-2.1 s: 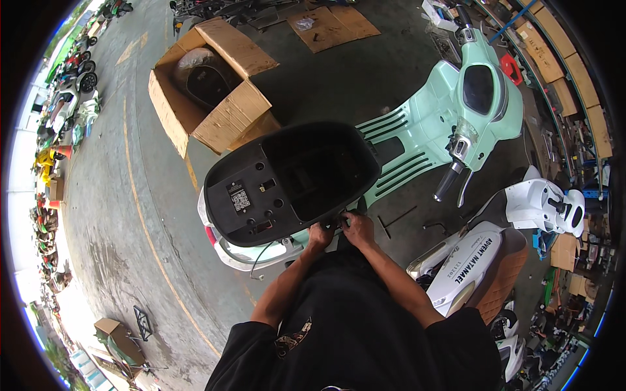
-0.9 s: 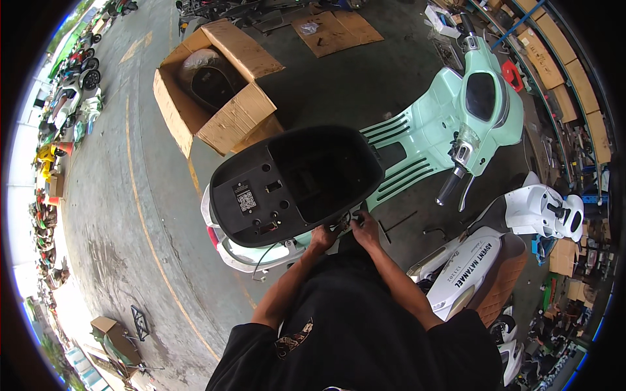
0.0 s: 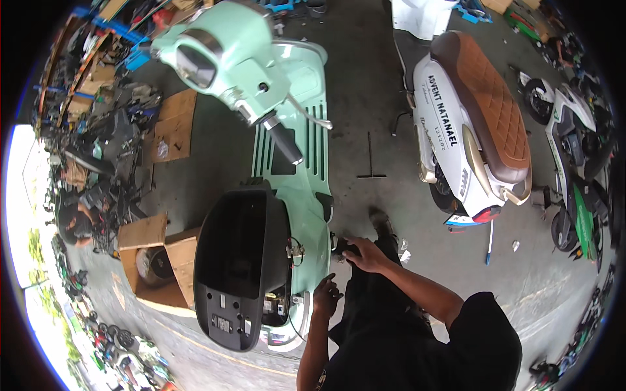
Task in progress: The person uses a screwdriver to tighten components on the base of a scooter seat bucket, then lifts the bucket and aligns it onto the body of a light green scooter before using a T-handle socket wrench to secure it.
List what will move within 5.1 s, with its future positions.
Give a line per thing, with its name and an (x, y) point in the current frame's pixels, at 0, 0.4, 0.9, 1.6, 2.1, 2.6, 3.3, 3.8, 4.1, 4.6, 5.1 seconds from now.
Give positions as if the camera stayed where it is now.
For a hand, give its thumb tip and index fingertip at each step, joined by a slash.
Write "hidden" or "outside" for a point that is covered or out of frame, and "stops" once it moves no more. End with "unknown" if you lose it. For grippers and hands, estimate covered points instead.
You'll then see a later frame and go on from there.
T-handle socket wrench: (371, 161) (371, 161) (374, 162) (383, 203) (361, 219) (327, 215) (324, 208) (334, 213) (335, 216) stops
left hand: (333, 283)/(334, 276) (354, 305)/(350, 308) (362, 288)/(356, 294) (314, 268)/(320, 267) (309, 252)/(284, 254) (312, 247)/(292, 240) (313, 246)/(294, 238) stops
right hand: (346, 253)/(344, 236) (374, 189)/(377, 188) (373, 177)/(375, 175) (391, 203)/(388, 200) (369, 198)/(364, 198) (340, 192)/(340, 192) (338, 180)/(337, 179) (352, 185)/(352, 185) (354, 194)/(352, 191) (351, 197)/(353, 190) (347, 199)/(350, 192)

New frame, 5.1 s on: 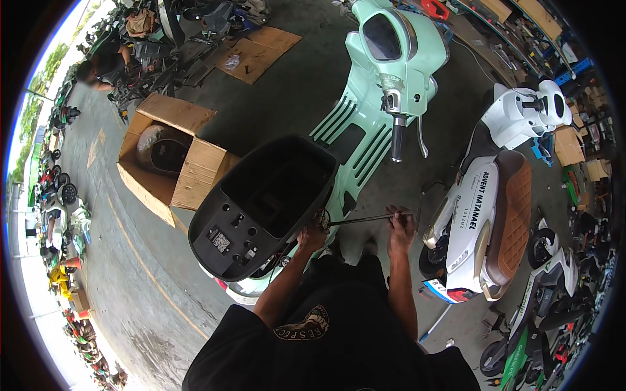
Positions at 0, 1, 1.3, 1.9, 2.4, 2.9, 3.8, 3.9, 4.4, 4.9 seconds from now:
left hand: (327, 231)/(318, 210) (326, 217)/(322, 215) (320, 209)/(327, 219) (323, 210)/(330, 223) (320, 210)/(329, 223) (319, 212)/(328, 223) (324, 227)/(320, 213) (326, 225)/(324, 211) (316, 233)/(318, 218) (322, 226)/(320, 211)
right hand: (396, 211)/(399, 208) (391, 214)/(423, 201) (401, 223)/(419, 202) (409, 221)/(395, 216) (407, 224)/(396, 218) (408, 225)/(396, 215) (403, 224)/(396, 217) (406, 225)/(399, 217) (415, 211)/(400, 211) (390, 210)/(390, 202)

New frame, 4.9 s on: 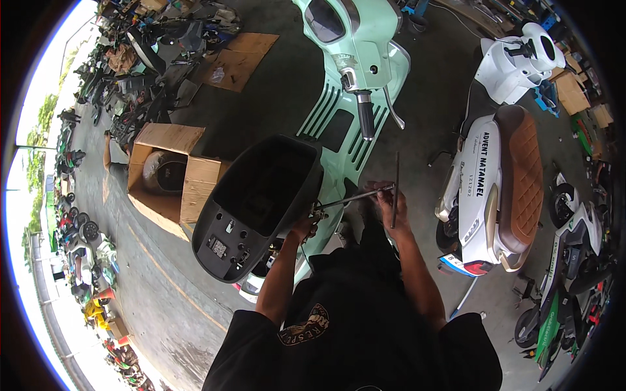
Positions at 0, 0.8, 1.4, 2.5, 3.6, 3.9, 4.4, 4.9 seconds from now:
T-handle socket wrench: (366, 195) (365, 195) (363, 196) (362, 197) (368, 199) (369, 201) (368, 210) (365, 213)
left hand: (321, 217)/(318, 202) (321, 214)/(318, 201) (322, 215)/(317, 201) (313, 203)/(321, 204) (318, 203)/(323, 210) stops
right hand: (377, 191)/(377, 183) (374, 190)/(377, 186) (367, 192)/(373, 186) (394, 194)/(386, 184) (397, 194)/(399, 184) (397, 194)/(398, 190) (389, 212)/(398, 216) (386, 210)/(397, 217)

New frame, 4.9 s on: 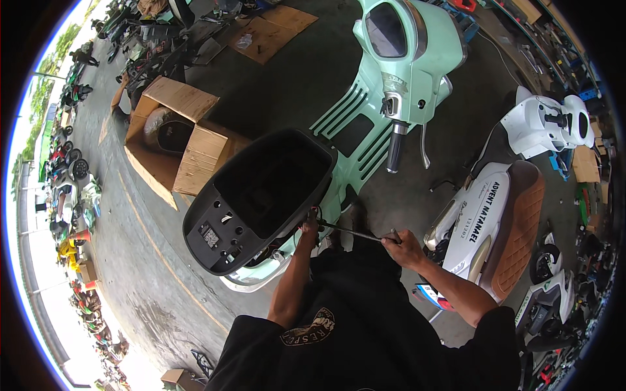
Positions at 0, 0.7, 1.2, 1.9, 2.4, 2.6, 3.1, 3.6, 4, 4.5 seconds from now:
T-handle socket wrench: (363, 235) (391, 229) (392, 226) (387, 213) stops
small black plastic cover: hidden hidden hidden (324, 241) (334, 231) (338, 226) (332, 223) (329, 214) stops
left hand: (312, 208)/(318, 215) (312, 211)/(314, 216) (312, 231)/(309, 216) (310, 220)/(312, 215) (312, 217)/(313, 213) (315, 219)/(316, 215) (316, 225)/(318, 214) (318, 225)/(320, 215) stops
right hand: (384, 239)/(393, 246) (411, 238)/(409, 239) (391, 231)/(391, 231) (320, 248)/(320, 239) (343, 229)/(337, 224) (345, 222)/(338, 220) (336, 216)/(333, 214) (325, 215)/(327, 215) (326, 214)/(328, 213) (322, 218)/(323, 215)

